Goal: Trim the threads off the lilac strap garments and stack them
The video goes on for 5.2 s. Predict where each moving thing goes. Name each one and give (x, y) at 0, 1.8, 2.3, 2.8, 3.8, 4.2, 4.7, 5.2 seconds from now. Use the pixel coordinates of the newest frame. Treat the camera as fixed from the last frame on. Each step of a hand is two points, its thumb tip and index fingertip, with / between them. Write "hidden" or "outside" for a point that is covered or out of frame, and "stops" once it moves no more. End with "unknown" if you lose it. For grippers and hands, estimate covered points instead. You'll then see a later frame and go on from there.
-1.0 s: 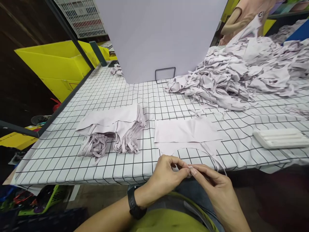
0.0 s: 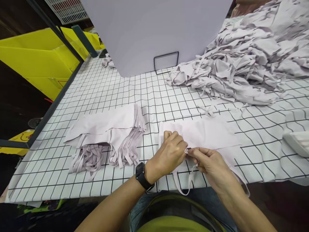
lilac strap garment: (200, 137) (220, 148) hidden (63, 211) (106, 125) (87, 133) stops
lilac strap garment: hidden hidden hidden hidden (188, 68) (197, 59) (231, 153) (221, 152)
left hand: (184, 146)/(183, 151) (162, 123)/(165, 121) (93, 168)/(94, 155) outside (82, 110)/(87, 107) (160, 92)/(166, 87) (283, 110)/(224, 102) (237, 133)/(187, 116)
right hand: (186, 148)/(194, 160) (280, 122)/(273, 118) unknown

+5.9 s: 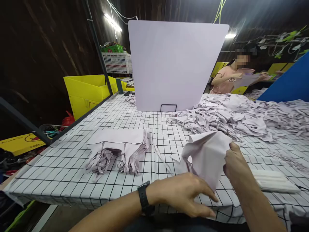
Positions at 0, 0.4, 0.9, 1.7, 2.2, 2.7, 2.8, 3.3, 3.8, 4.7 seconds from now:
lilac strap garment: (207, 158) (211, 146) (185, 159) (209, 147) (181, 148) (182, 156) (191, 158) (199, 163) (196, 175) (189, 171)
left hand: (219, 212)/(215, 205) (208, 161)/(200, 151) (193, 125)/(192, 130) (157, 125)/(161, 120) (157, 120)/(159, 119) (181, 138)/(182, 137) (175, 138)/(176, 135) (186, 140)/(186, 138) (178, 151)/(175, 150) (162, 150)/(169, 148)
right hand: (211, 141)/(209, 139) (207, 138)/(203, 136) (196, 150)/(202, 140) (241, 143)/(246, 148) unknown

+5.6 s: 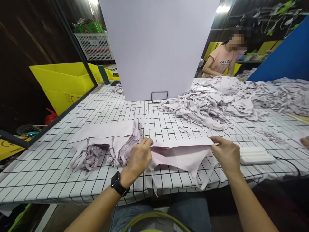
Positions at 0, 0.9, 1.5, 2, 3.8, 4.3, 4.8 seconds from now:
lilac strap garment: (182, 155) (186, 148) (192, 165) (193, 166) (185, 131) (276, 164) (205, 194)
left hand: (144, 150)/(152, 148) (179, 129)/(179, 121) (164, 149)/(165, 144) (168, 150)/(171, 151) (140, 104)/(141, 106) (116, 79)/(114, 63) (140, 148)/(145, 145)
right hand: (210, 143)/(207, 141) (204, 128)/(201, 124) (205, 144)/(205, 143) (204, 144)/(206, 147) (234, 132)/(231, 134) unknown

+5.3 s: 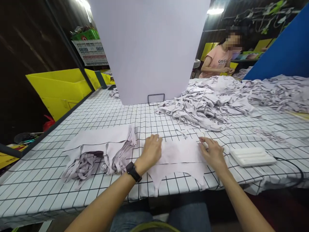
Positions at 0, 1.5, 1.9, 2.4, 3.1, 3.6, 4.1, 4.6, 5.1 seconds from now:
lilac strap garment: (180, 159) (168, 156) (167, 155) (174, 158) (175, 155) stops
left hand: (158, 146)/(163, 143) (205, 177)/(202, 154) (203, 177)/(201, 155) (229, 197)/(230, 202) (184, 163)/(186, 163) (186, 159)/(187, 163) (187, 159)/(185, 165) stops
right hand: (199, 143)/(196, 140) outside outside (222, 188)/(223, 188) (205, 168)/(204, 171) (187, 160)/(188, 167) (186, 159)/(194, 170) (187, 161)/(197, 171) (188, 159)/(196, 168)

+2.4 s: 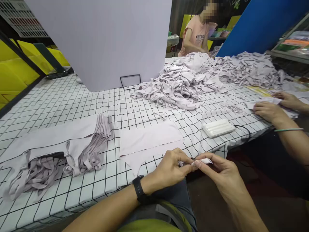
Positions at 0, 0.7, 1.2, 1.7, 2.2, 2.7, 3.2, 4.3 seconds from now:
left hand: (198, 168)/(199, 171) (162, 145)/(164, 145) (164, 141)/(165, 144) (165, 141)/(164, 146) (166, 142)/(164, 147) (164, 142)/(163, 147) (157, 143)/(159, 139) (142, 165)/(142, 160)
right hand: (193, 162)/(195, 161) (180, 146)/(180, 149) (164, 142)/(166, 149) (164, 141)/(172, 149) (166, 142)/(174, 150) (166, 141)/(173, 148) (178, 163)/(181, 160) (136, 204)/(141, 210)

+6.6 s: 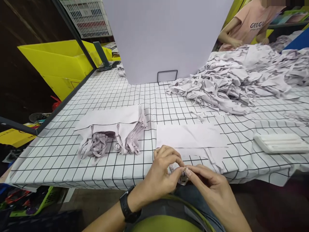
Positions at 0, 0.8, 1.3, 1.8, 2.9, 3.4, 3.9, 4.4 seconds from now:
lilac strap garment: (191, 142) (190, 139) (190, 138) (190, 137) (190, 141) (205, 144) (102, 141) (116, 121)
left hand: (183, 167)/(183, 171) (174, 144)/(177, 146) (177, 143)/(178, 146) (177, 143)/(177, 147) (161, 128)/(164, 127) (154, 131)/(158, 132) (2, 117)/(4, 118) (85, 116)/(85, 116)
right hand: (186, 171)/(180, 168) (182, 146)/(183, 156) (177, 143)/(184, 155) (177, 142)/(185, 153) (212, 124)/(216, 128) unknown

